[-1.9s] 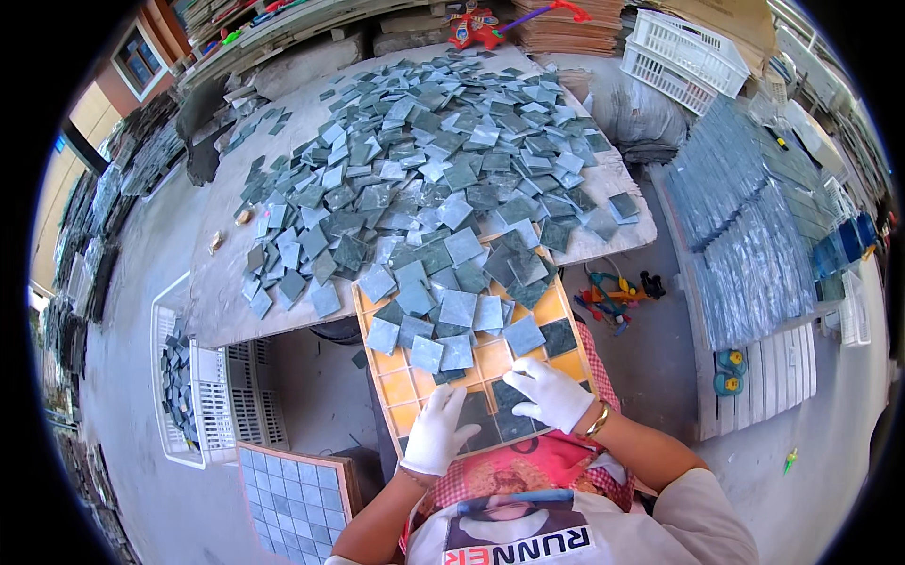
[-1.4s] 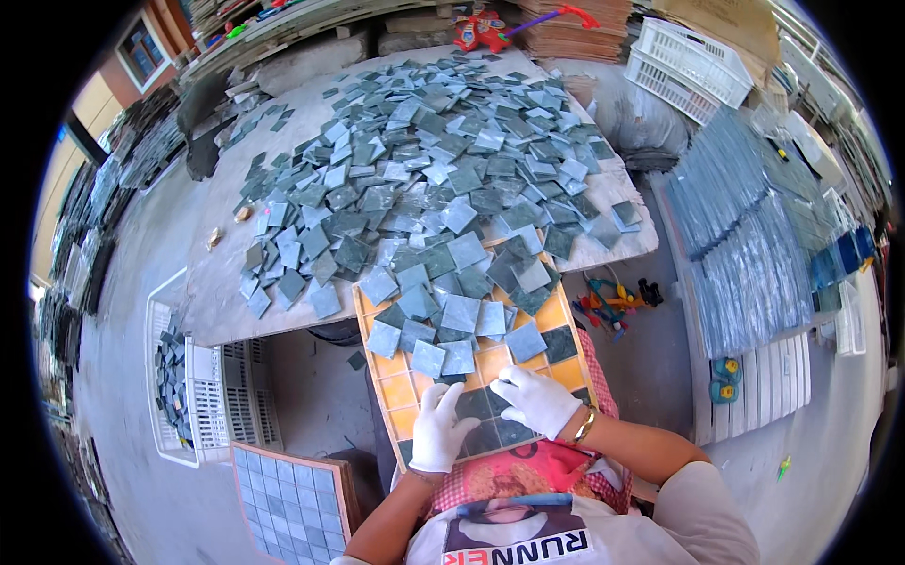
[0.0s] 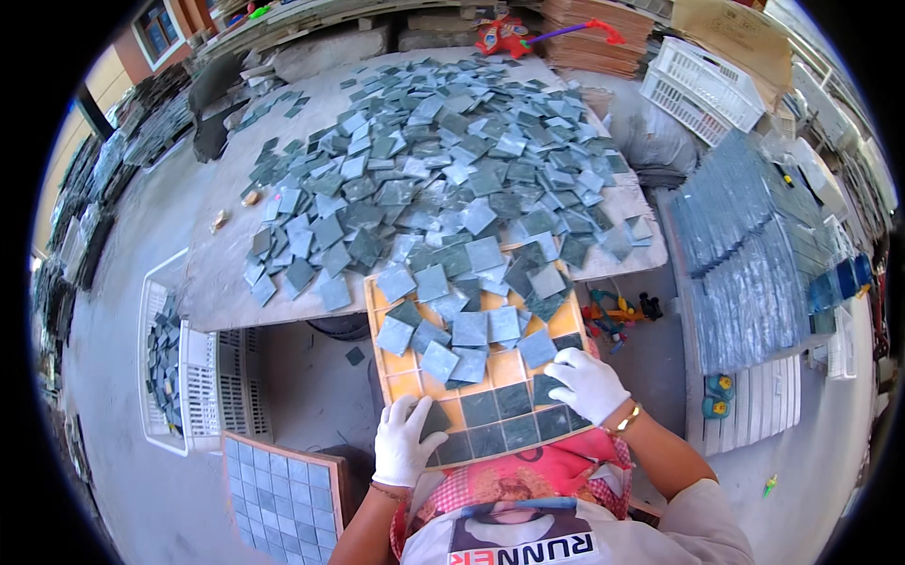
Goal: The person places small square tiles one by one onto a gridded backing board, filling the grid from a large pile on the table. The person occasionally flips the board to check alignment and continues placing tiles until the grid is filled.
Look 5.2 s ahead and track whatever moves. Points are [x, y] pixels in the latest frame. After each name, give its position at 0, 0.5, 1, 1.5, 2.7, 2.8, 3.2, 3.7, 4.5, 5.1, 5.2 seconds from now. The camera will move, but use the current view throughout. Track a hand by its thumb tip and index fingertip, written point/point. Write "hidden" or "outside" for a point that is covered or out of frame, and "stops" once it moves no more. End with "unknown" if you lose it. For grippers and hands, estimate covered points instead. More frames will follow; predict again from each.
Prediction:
gray-green square tile: [438, 362] [438, 362] [438, 362] [438, 362] [438, 362] [442, 359] [403, 367] [399, 383] [408, 387] stops
gray-green square tile: [536, 347] [536, 347] [536, 347] [536, 347] [544, 359] [541, 350] [525, 358] [536, 321] hidden hidden hidden
left hand: [442, 432]/[432, 400] [451, 429]/[452, 399] [440, 302]/[430, 266] [407, 437]/[395, 404] [439, 415]/[419, 377] [454, 390]/[430, 350] [407, 387]/[405, 368] [402, 397]/[393, 366] [411, 402]/[408, 370] [429, 422]/[400, 379] [441, 422]/[403, 375]
right hand: [553, 394]/[550, 374] [545, 409]/[541, 383] [464, 273]/[455, 245] [585, 399]/[582, 364] [541, 366]/[547, 346] [542, 359]/[549, 344] [528, 377]/[526, 342] [530, 344]/[546, 302] [492, 370]/[484, 372] [457, 365]/[462, 358] [448, 375]/[455, 365]

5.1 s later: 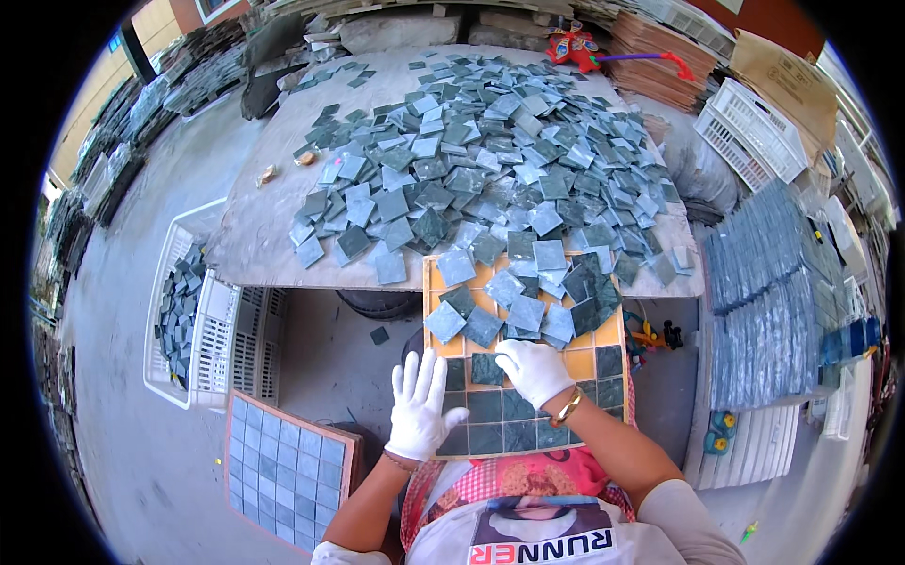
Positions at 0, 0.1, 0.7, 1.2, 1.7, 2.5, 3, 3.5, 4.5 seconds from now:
gray-green square tile: hidden hidden hidden [438, 318] [441, 320] [446, 323] [487, 363] [503, 375] [542, 370]
gray-green square tile: hidden hidden hidden hidden hidden [504, 298] [552, 363] [541, 368] [574, 365]
left hand: [460, 412]/[440, 364] [471, 414]/[442, 361] [498, 391]/[484, 342] [475, 370]/[472, 334] [475, 338]/[476, 302] [421, 318]/[449, 312] [475, 356]/[482, 352] [502, 394]/[499, 358] [534, 352]/[526, 305]
right hand: [498, 360]/[503, 353] [488, 367]/[495, 359] [511, 359]/[524, 332] [504, 298]/[511, 284] [518, 313]/[522, 280] [507, 309]/[514, 299] [557, 349]/[551, 343] [546, 385]/[546, 357] [585, 342]/[586, 316]

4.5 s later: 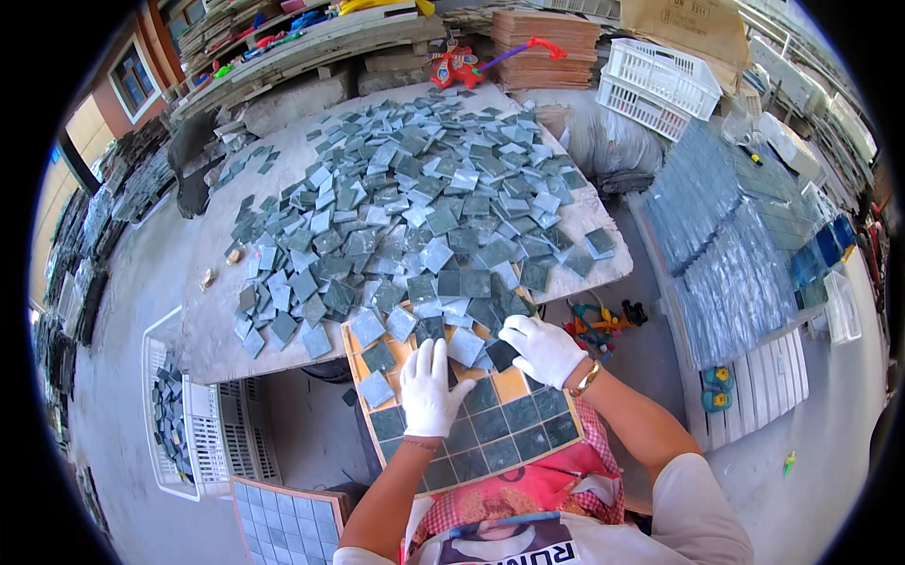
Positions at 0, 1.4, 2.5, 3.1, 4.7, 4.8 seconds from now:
left hand: [469, 382]/[445, 342] [459, 358]/[437, 329] [481, 377]/[475, 339] [424, 264]/[416, 229] [492, 362]/[487, 335] [494, 355]/[489, 325]
right hand: [517, 359]/[508, 335] [402, 290]/[407, 274] [513, 407]/[506, 386] [492, 257]/[494, 219] [533, 362]/[523, 342] [533, 363]/[523, 343]

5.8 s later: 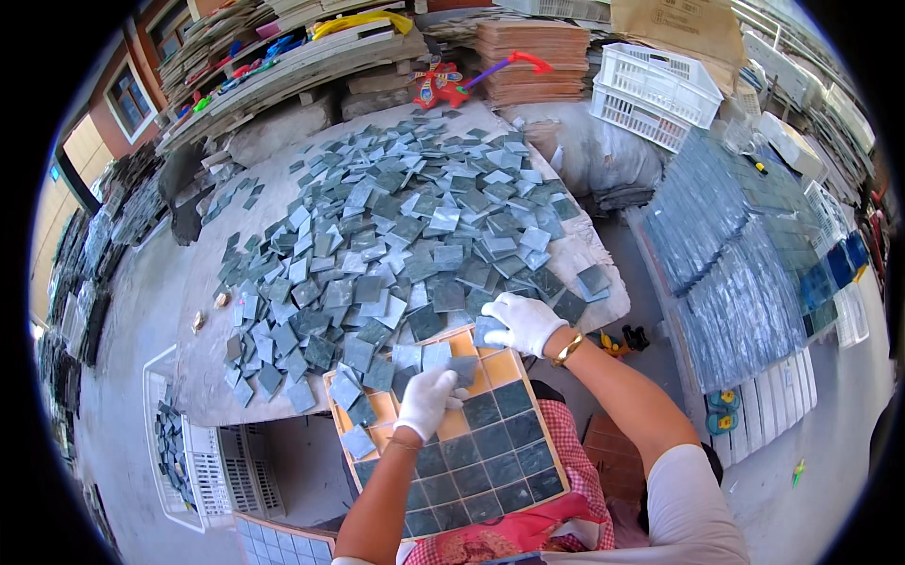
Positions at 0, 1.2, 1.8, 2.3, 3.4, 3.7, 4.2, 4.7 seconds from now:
gray-green square tile: [460, 370] [473, 377] [492, 368] hidden hidden hidden hidden hidden
gray-green square tile: hidden hidden hidden hidden [414, 387] [389, 352] [404, 402] [420, 410]
left hand: [447, 370]/[460, 373] [455, 386]/[457, 364] [449, 369]/[429, 338] [369, 337]/[356, 331] [418, 405]/[407, 368] [386, 377]/[370, 340] [416, 419]/[397, 384] [430, 428]/[415, 396]
right hand: [492, 329]/[492, 314] [482, 397]/[473, 352] [505, 378]/[499, 360] [473, 321]/[485, 279] [471, 360]/[457, 325] [515, 302]/[524, 286] [463, 282]/[466, 263] [418, 240]/[435, 224]

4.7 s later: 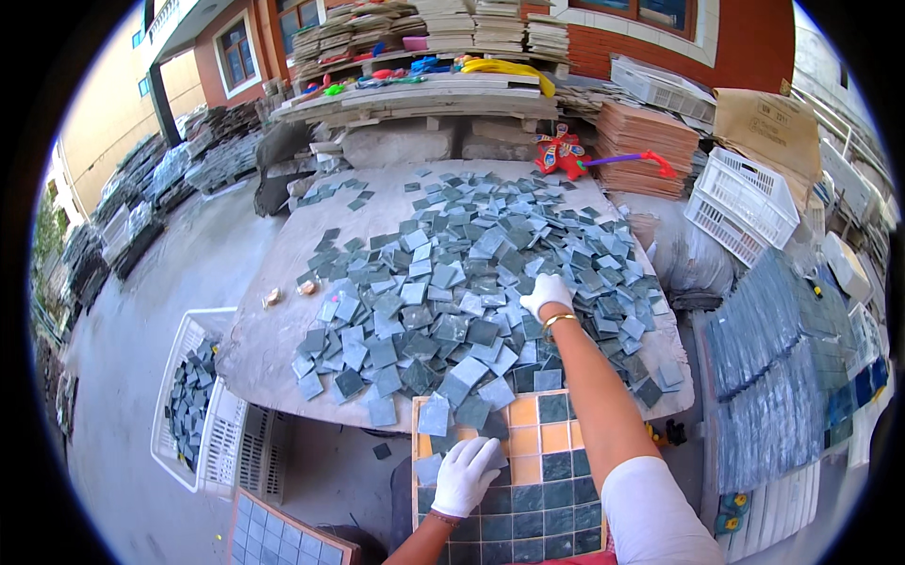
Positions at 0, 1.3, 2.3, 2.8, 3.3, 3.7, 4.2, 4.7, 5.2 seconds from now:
gray-green square tile: [493, 455] [530, 459] [545, 415] [570, 418] [581, 431] hidden hidden hidden hidden
left hand: [496, 473]/[495, 441] [511, 453]/[526, 457] [477, 434]/[463, 410] [487, 451]/[479, 422] [546, 450]/[548, 430] [570, 502]/[571, 479] [500, 481]/[495, 449] [497, 517]/[493, 488] [530, 503]/[528, 465]
right hand: [523, 300]/[541, 289] [534, 473]/[530, 432] [531, 425]/[530, 403] [568, 438]/[573, 405] [581, 446]/[581, 429] [571, 453]/[566, 442] [504, 426]/[504, 393] [505, 452]/[503, 421] [511, 439]/[505, 423]

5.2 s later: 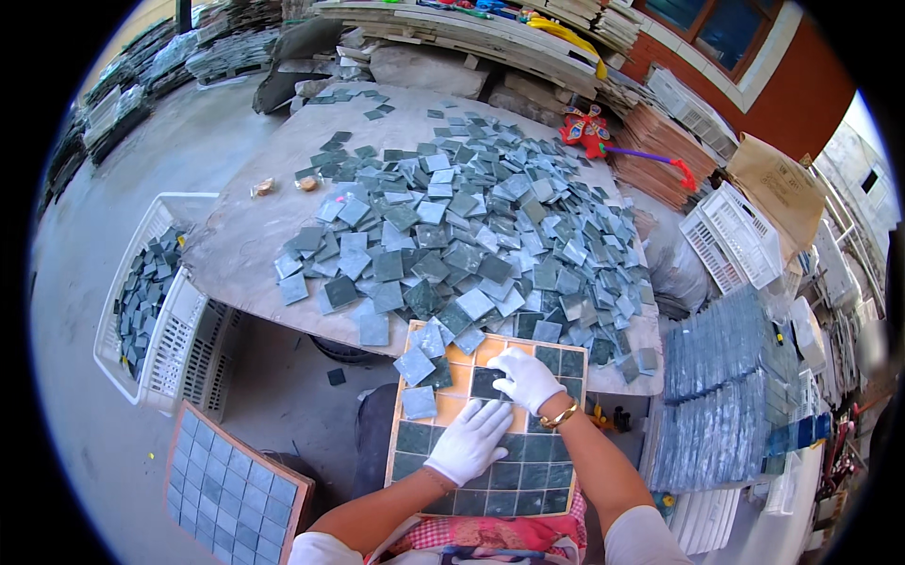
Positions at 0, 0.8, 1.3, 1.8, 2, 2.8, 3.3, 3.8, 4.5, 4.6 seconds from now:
dark green square tile: [489, 383] [493, 365] [489, 349] [489, 349] [489, 349] [489, 349] [489, 349] [489, 349] hidden hidden
gray-green square tile: hidden hidden hidden [463, 416] [463, 413] [466, 400] [506, 372] [512, 355] hidden hidden
left hand: [505, 453]/[511, 413] [461, 359]/[439, 314] [455, 334]/[441, 311] [460, 431]/[459, 398] [460, 433]/[460, 402] [458, 422]/[462, 391] [495, 391]/[506, 361] [454, 391]/[457, 361] [419, 373]/[407, 344] [415, 372]/[407, 348]
right hand: [496, 383]/[492, 366] [488, 376]/[493, 354] [479, 370]/[482, 330] [476, 300]/[483, 293] [518, 307]/[512, 310] [507, 429]/[514, 403] [507, 430]/[510, 407] [521, 372]/[526, 354] [450, 357]/[426, 327] [451, 341]/[437, 316]

